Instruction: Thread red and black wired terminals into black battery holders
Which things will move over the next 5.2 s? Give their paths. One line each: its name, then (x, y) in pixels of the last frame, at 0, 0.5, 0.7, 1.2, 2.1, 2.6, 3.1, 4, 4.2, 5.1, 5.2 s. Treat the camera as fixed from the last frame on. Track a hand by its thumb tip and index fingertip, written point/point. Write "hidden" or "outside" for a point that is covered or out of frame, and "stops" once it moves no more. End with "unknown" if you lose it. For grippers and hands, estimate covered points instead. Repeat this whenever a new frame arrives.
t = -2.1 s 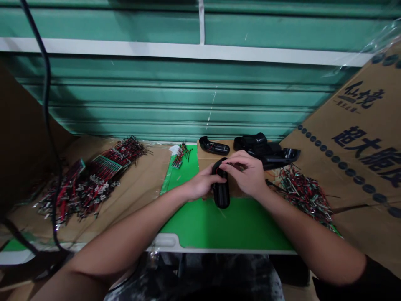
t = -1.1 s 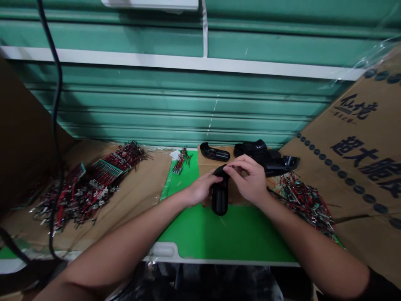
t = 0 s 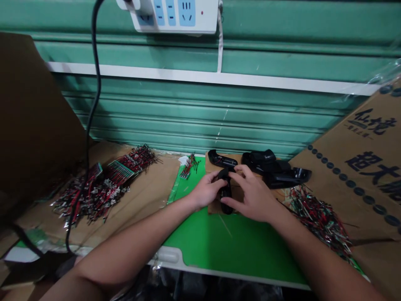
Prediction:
black battery holder: (225, 192) (224, 187) (225, 187) (227, 183) (218, 156) (226, 155) stops
black battery holder: (263, 157) (263, 157) (263, 157) (263, 157) (263, 157) (263, 157) (263, 157) (266, 157) (269, 158) (246, 173) (235, 180)
red and black wired terminal: hidden hidden hidden hidden (233, 185) (233, 185) (233, 186) (230, 189) (230, 187) (215, 173) (215, 170)
left hand: (230, 183)/(230, 177) (229, 180)/(229, 174) (227, 179)/(227, 172) (229, 178)/(226, 173) (222, 188)/(224, 188) (220, 188)/(222, 187) (219, 190)/(221, 190) (219, 196)/(217, 194) (217, 193)/(217, 191) (211, 168)/(211, 170) (209, 163)/(208, 165)
right hand: (222, 199)/(224, 176) (223, 193)/(223, 172) (227, 193)/(222, 171) (221, 200)/(220, 172) (227, 165)/(217, 150) (243, 159)/(238, 141) (257, 165)/(258, 162) (258, 164)/(257, 157) (266, 159)/(266, 153) (251, 172)/(248, 170) (241, 182)/(238, 182)

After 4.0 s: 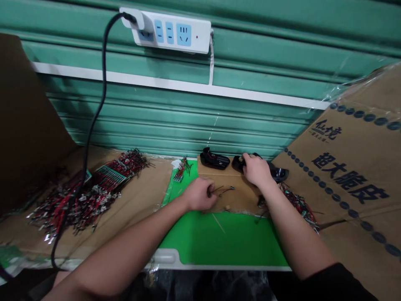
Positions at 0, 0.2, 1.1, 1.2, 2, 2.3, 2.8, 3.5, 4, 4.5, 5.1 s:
black battery holder: (252, 159) (254, 160) (236, 173) (227, 180) (217, 193) stops
red and black wired terminal: (222, 189) (222, 187) (209, 174) (209, 171) (210, 171) (214, 172) (220, 177) (221, 174) (219, 177) (220, 177) (229, 165)
left hand: (212, 197)/(210, 195) (210, 194)/(211, 192) (205, 169)/(204, 172) (203, 165)/(202, 168) (206, 166)/(204, 168) (209, 166)/(207, 169) (222, 176)/(215, 168) (221, 175)/(214, 177) (223, 176)/(218, 177) (222, 175)/(216, 179) (227, 186)/(218, 177)
right hand: (245, 166)/(244, 160) (252, 161)/(252, 156) (240, 173)/(238, 171) (231, 182)/(229, 182) (218, 210)/(232, 213) (223, 186)/(224, 176) (218, 183)/(217, 181) (224, 176)/(221, 174) (218, 183)/(216, 180) (223, 177)/(220, 176) (229, 173)/(227, 170)

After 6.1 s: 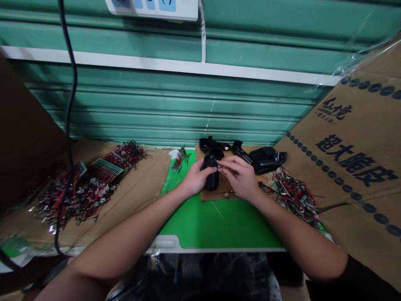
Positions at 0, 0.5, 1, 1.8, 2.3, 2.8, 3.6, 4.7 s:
red and black wired terminal: (222, 171) (223, 172) (223, 176) (222, 177) (222, 179) (224, 180) (224, 180) (216, 182)
right hand: (222, 169)/(215, 162) (221, 169)/(216, 163) (221, 169)/(217, 163) (220, 170)/(216, 164) (218, 168)/(221, 180) stops

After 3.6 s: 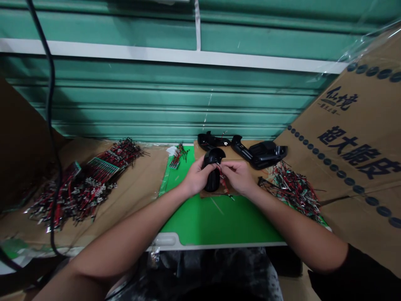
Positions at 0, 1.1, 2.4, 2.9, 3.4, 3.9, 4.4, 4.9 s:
black battery holder: (212, 170) (213, 171) (205, 167) (207, 167) (214, 177) (215, 182) (214, 181) (211, 178)
red and black wired terminal: (222, 176) (214, 179) (208, 173) (225, 158) (227, 161) (227, 160) (226, 161) (218, 163)
left hand: (221, 166)/(216, 162) (221, 165)/(217, 164) (207, 155)/(205, 157) (216, 168)/(212, 161) (225, 178)/(223, 164) (222, 175)/(223, 168) (220, 171)/(223, 169) (216, 166)/(217, 167)
right hand: (216, 166)/(216, 173) (217, 164)/(219, 175) (211, 185)/(207, 178) (232, 153)/(232, 154) (225, 159)/(227, 162) (224, 160)/(226, 163) (224, 161)/(225, 161) (218, 170)/(214, 164)

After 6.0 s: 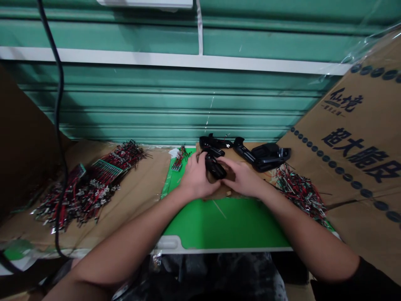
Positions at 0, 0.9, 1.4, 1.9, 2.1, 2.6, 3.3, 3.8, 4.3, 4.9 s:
black battery holder: (215, 167) (214, 158) (212, 158) stops
black battery holder: (245, 151) (243, 152) (240, 160) (239, 177) (231, 184) (216, 192) (218, 201) stops
bunch of red and black wired terminals: (180, 157) (180, 157) (180, 157) (183, 155) (184, 154) (183, 143) (216, 151) (221, 153) (217, 154) (216, 155)
left hand: (219, 182)/(209, 154) (218, 178)/(222, 173) (216, 180)/(220, 164) (192, 160)/(184, 152) (188, 164)/(177, 154) (188, 152)/(185, 147) (226, 168)/(215, 151) (221, 162)/(217, 164) (216, 168)/(214, 170) (217, 173)/(213, 177)
right hand: (224, 180)/(216, 159) (241, 161)/(245, 156) (235, 166)/(241, 161) (230, 177)/(241, 173) (219, 186)/(233, 178) (211, 186)/(220, 185) (217, 172)/(218, 172) (223, 164)/(227, 165) (220, 167)/(222, 162) (218, 172)/(217, 173)

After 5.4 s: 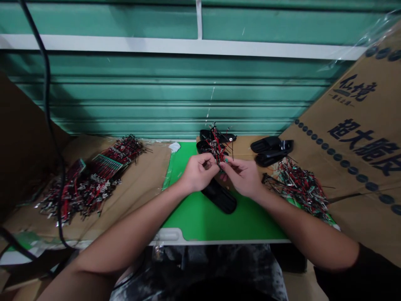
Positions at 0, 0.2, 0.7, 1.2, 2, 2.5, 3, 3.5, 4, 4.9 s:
bunch of red and black wired terminals: (217, 147) (218, 147) (221, 149) (227, 148) (233, 148) (233, 151) (230, 147) (234, 140) (235, 142) (233, 148)
small bunch of red and black wired terminals: hidden hidden hidden hidden hidden hidden hidden (193, 157) (180, 139) (183, 151)
left hand: (218, 167)/(213, 171) (219, 166)/(214, 170) (194, 151)/(191, 157) (218, 156)/(214, 157) (227, 163)/(221, 165) (227, 162)/(221, 165) (223, 158)/(218, 159) (214, 158)/(211, 152) (182, 142)/(180, 150) (222, 162)/(219, 167)
right hand: (218, 167)/(218, 171) (219, 164)/(217, 164) (222, 158)/(222, 155) (223, 158)/(227, 153) (225, 161)/(223, 163) (226, 163)/(222, 166) (227, 158)/(224, 155) (231, 154)/(228, 152) (228, 154)/(230, 151) (221, 161)/(226, 159)

